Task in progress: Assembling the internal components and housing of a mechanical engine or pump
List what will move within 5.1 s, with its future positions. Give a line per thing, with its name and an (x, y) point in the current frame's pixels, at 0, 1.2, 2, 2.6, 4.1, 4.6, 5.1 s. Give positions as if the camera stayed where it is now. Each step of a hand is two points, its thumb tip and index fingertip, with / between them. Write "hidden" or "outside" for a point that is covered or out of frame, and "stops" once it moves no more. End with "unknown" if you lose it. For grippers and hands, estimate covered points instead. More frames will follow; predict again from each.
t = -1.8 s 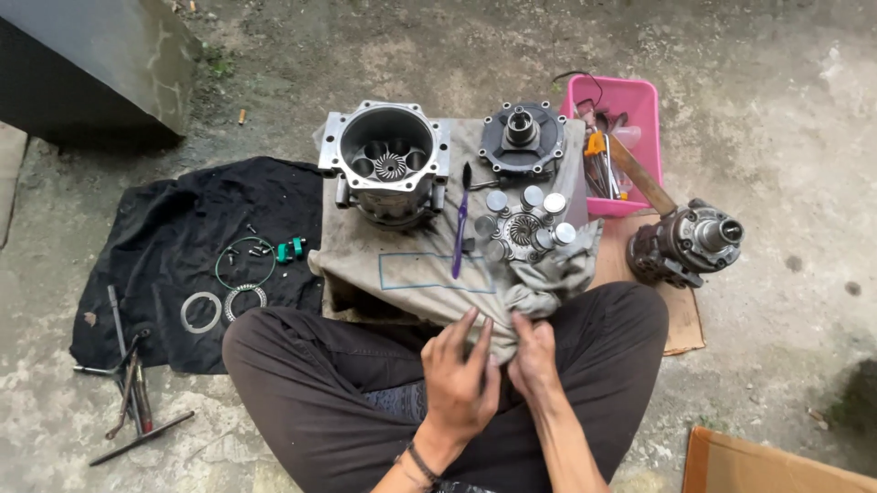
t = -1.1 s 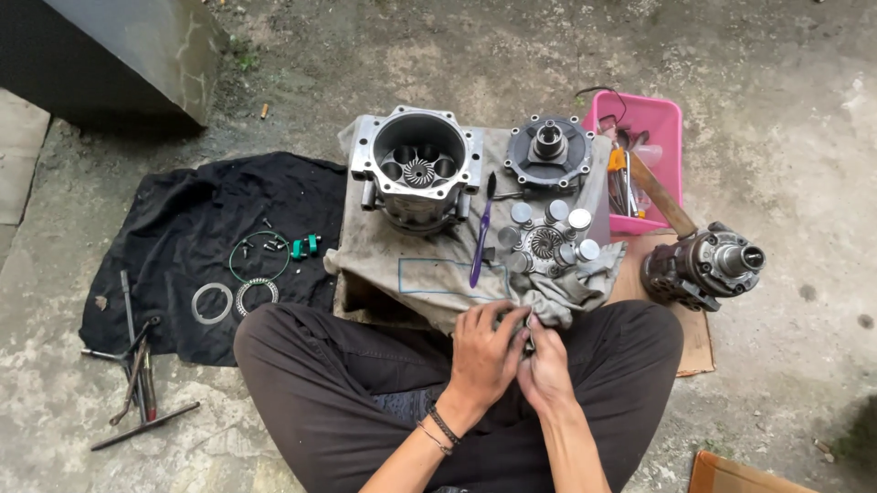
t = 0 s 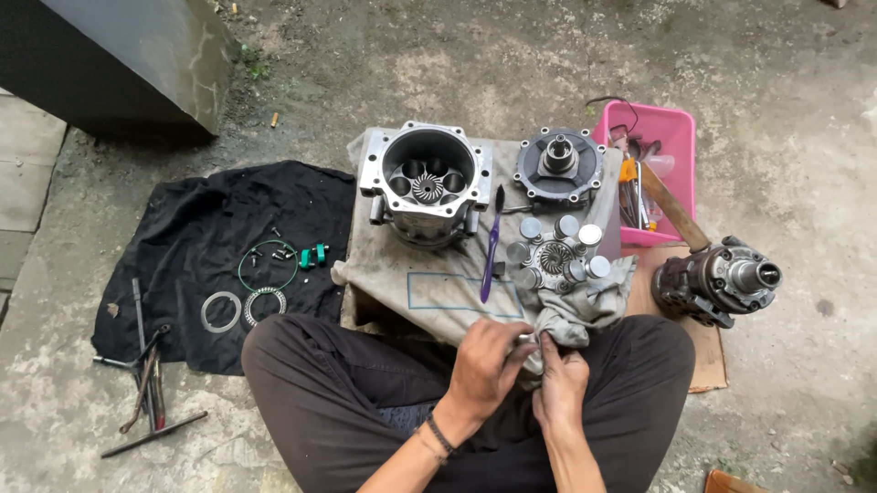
open metal cylinder housing: (428, 181) (428, 181) (419, 200) (420, 207) (425, 207) stops
stained grey cloth: (488, 274) (466, 267) stops
small steel ball: (528, 338) hidden hidden hidden hidden hidden (426, 206)
left hand: (534, 348)/(530, 326) (386, 185)/(373, 188) (384, 181)/(373, 151) (389, 192)/(375, 157) (393, 194)/(379, 159) (394, 194)/(380, 159) (369, 192)/(377, 161)
right hand: (547, 339)/(543, 335) (537, 238)/(530, 268) (438, 211)/(425, 184) (434, 218)/(427, 197) (436, 221)/(439, 213) (428, 206)/(433, 198) (487, 189)/(493, 168)

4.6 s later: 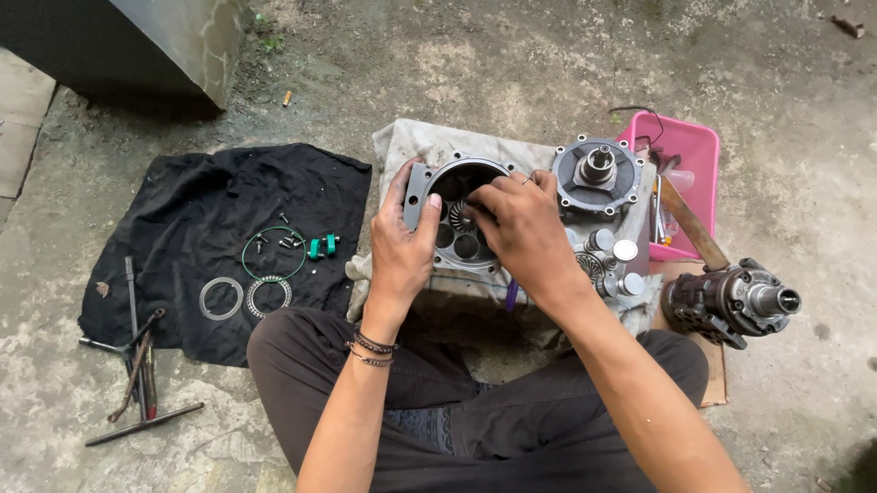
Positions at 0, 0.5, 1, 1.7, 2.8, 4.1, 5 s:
open metal cylinder housing: (466, 215) (469, 216) (475, 217) (486, 207) (482, 202) (495, 209) (489, 214)
small steel ball: hidden (466, 214) (473, 216) (481, 210) (479, 206) (494, 215) (488, 220)
left hand: (436, 200)/(420, 160) (410, 196)/(416, 161) (413, 180)/(425, 151) (512, 141)/(517, 136) (458, 226)/(443, 171) (463, 236)/(462, 181) (456, 235)/(445, 187)
right hand: (464, 212)/(471, 205) (534, 202)/(544, 180) (521, 226)/(532, 201) (492, 253)/(503, 239) (484, 255)/(510, 245) (546, 240)/(548, 220) (519, 238)/(539, 213)

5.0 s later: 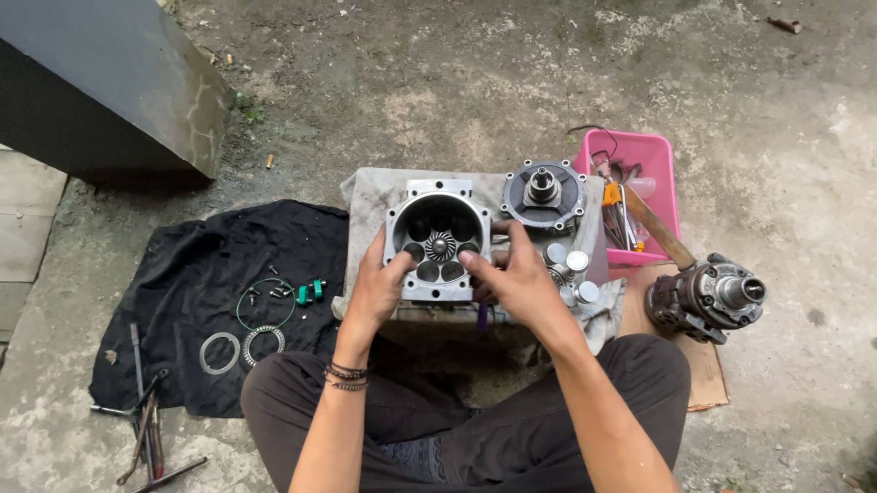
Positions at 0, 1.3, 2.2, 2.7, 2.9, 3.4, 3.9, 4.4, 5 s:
piston and wobble plate assembly: (563, 275) (563, 275) (563, 275) (563, 275) (542, 284) (539, 286) (574, 328) (557, 398) (542, 393)
left hand: (412, 263)/(403, 221) (413, 221)/(444, 210) (408, 213)/(410, 177) (505, 352)/(494, 357) (515, 333)/(498, 306) (530, 312)/(508, 292) (543, 341)/(544, 307) (562, 410)/(559, 369) (564, 419)/(552, 394)
right hand: (466, 258)/(488, 233) (446, 299)/(475, 261) (543, 324)/(541, 303) (565, 316)/(584, 283) (576, 313)/(584, 285) (567, 298)/(570, 277) (593, 333)/(620, 307) (569, 398)/(589, 359) (578, 438)/(573, 346)

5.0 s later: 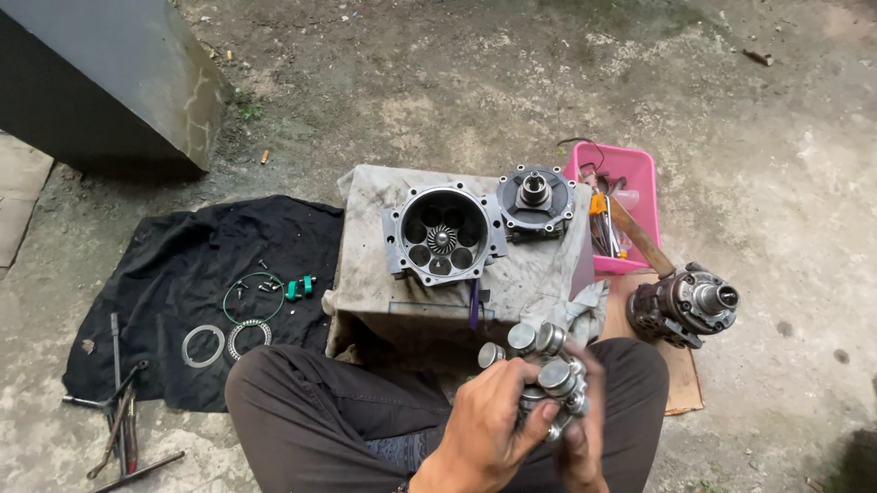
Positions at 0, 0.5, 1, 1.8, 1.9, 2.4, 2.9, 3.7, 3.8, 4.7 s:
piston and wobble plate assembly: (539, 374) (547, 372) (554, 364) (555, 365) (554, 367) (555, 374) (545, 376) (547, 375) (544, 374) (529, 383)
left hand: (556, 403)/(545, 381) (563, 417)/(553, 381) (568, 422)/(546, 386) (541, 430)/(541, 389) (550, 433)/(541, 391) (545, 403)/(556, 341) (545, 402)/(545, 359) (540, 412)/(542, 373) (538, 409)/(539, 371) (533, 408)/(529, 409)
right hand: (568, 424)/(563, 340) (583, 400)/(566, 335) (580, 394)/(573, 335) (578, 396)/(569, 337) (577, 397)/(568, 336) (566, 402)/(567, 334) (557, 409)/(556, 330) (556, 411)/(553, 331) (552, 411)/(550, 331) (535, 440)/(533, 351)

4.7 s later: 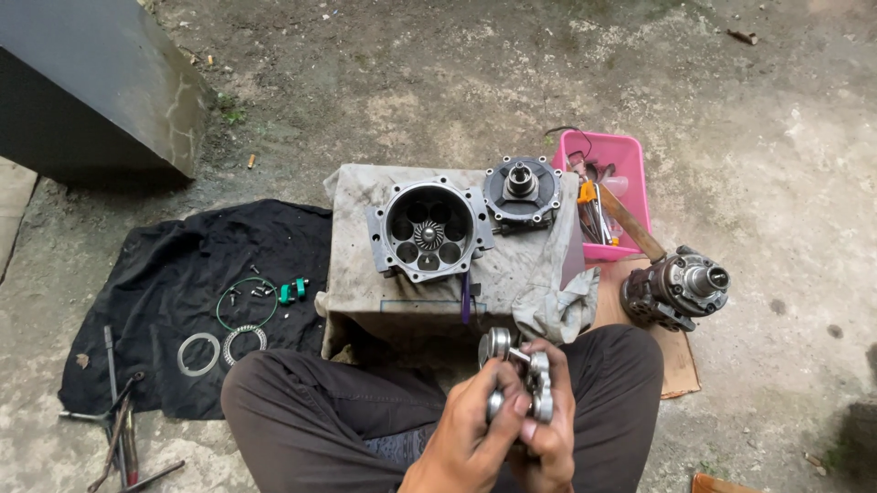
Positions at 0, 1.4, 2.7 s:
piston and wobble plate assembly: (518, 378) (517, 424) (517, 418)
left hand: (524, 402)/(520, 404) (509, 396)/(510, 375) (461, 416)/(492, 357)
right hand: (528, 434)/(524, 345) (534, 465)/(515, 372) (527, 464)/(518, 371)

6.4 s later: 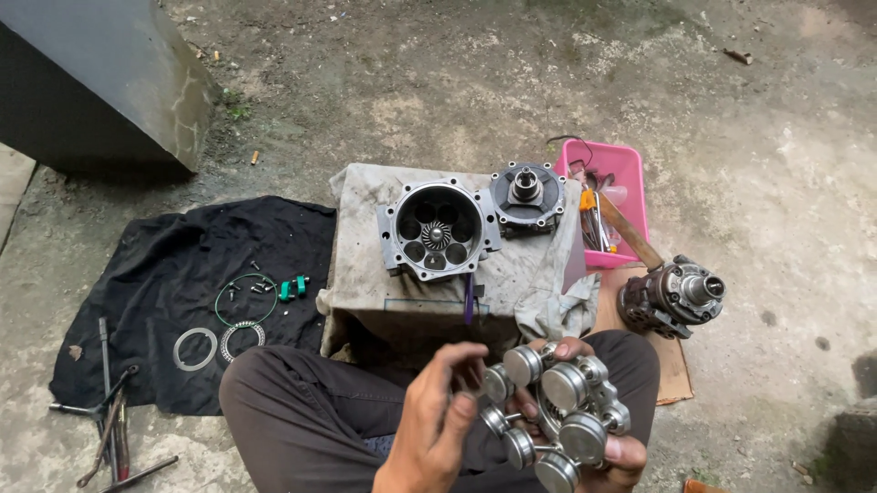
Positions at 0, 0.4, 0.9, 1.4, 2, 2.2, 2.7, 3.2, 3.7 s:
piston and wobble plate assembly: hidden (552, 416) (544, 417) (545, 413) (545, 409) (552, 404) (541, 409) (535, 406) (512, 373)
left hand: (473, 397)/(487, 351) (497, 411)/(514, 390) (501, 410)/(514, 376) (500, 415)/(513, 374) (488, 425)/(491, 376) (494, 434)/(493, 391) (500, 436)/(521, 392) (504, 442)/(516, 382) (477, 397)/(527, 400)

